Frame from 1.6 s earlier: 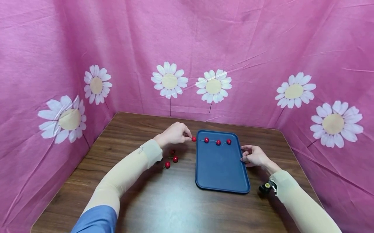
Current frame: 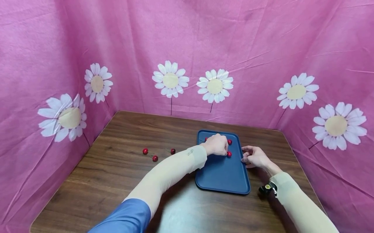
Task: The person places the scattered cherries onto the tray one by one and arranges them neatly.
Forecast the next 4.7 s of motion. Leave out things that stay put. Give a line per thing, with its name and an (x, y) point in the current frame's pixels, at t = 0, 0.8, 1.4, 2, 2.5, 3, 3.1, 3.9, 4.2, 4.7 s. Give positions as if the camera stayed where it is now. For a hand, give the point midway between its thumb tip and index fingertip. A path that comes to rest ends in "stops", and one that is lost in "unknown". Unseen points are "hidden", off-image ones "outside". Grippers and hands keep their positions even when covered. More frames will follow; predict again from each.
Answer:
left hand: (231, 155) (234, 158) (234, 157) (228, 154) (219, 149) (205, 145) (200, 145) (168, 141) (156, 143) (151, 152)

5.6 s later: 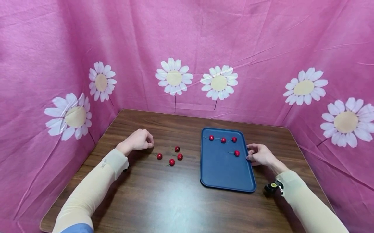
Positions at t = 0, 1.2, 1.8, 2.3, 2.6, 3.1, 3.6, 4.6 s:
red cherry: hidden (174, 141) (194, 138) (214, 145) (222, 147) (225, 150) stops
left hand: (153, 147) (174, 142) (195, 140) (215, 147) (224, 150) (227, 152) (226, 152) (220, 148)

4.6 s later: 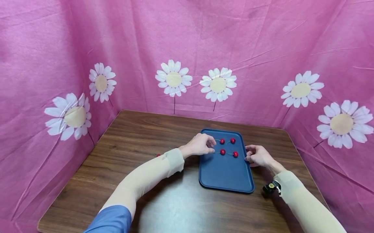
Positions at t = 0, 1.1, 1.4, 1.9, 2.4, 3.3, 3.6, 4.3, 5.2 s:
red cherry: (158, 155) (158, 155) (158, 155) (158, 155) (159, 157) (161, 155) (162, 152) (170, 145) (188, 143)
left hand: (219, 149) (189, 144) (178, 144) (160, 152) (160, 158) (160, 157) (161, 155) (170, 147) (189, 145)

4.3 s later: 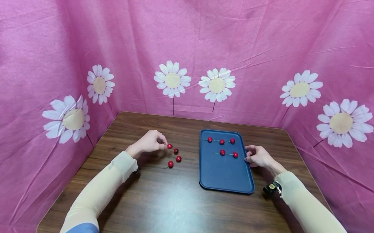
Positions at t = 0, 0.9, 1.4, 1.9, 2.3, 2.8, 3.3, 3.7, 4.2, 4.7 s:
red cherry: (169, 146) (187, 144) (201, 148) (209, 150) (210, 151) stops
left hand: (169, 149) (188, 146) (201, 148) (211, 150) (211, 151) (214, 152) (213, 152) (214, 149) (207, 146) (194, 146)

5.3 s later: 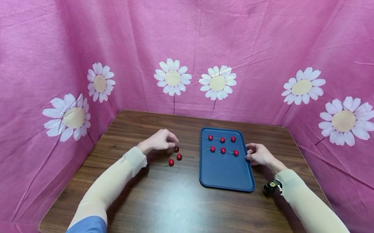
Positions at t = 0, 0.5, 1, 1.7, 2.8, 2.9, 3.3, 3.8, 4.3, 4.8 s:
dark red cherry: (176, 149) (176, 149) (177, 149) (178, 149) (193, 145) (195, 145) (205, 147) (219, 152) (230, 159) (238, 166)
left hand: (179, 146) (177, 152) (178, 151) (178, 151) (193, 148) (195, 148) (206, 150) (220, 155) (232, 162) (239, 168)

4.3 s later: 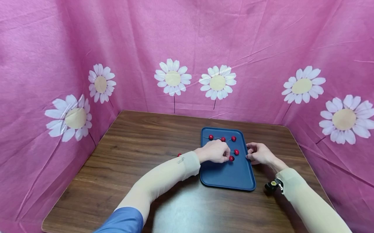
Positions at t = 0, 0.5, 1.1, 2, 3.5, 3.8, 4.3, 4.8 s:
dark red cherry: (231, 159) (239, 165) stops
left hand: (232, 161) (239, 167) (240, 168) (228, 158) (185, 152) (180, 155) stops

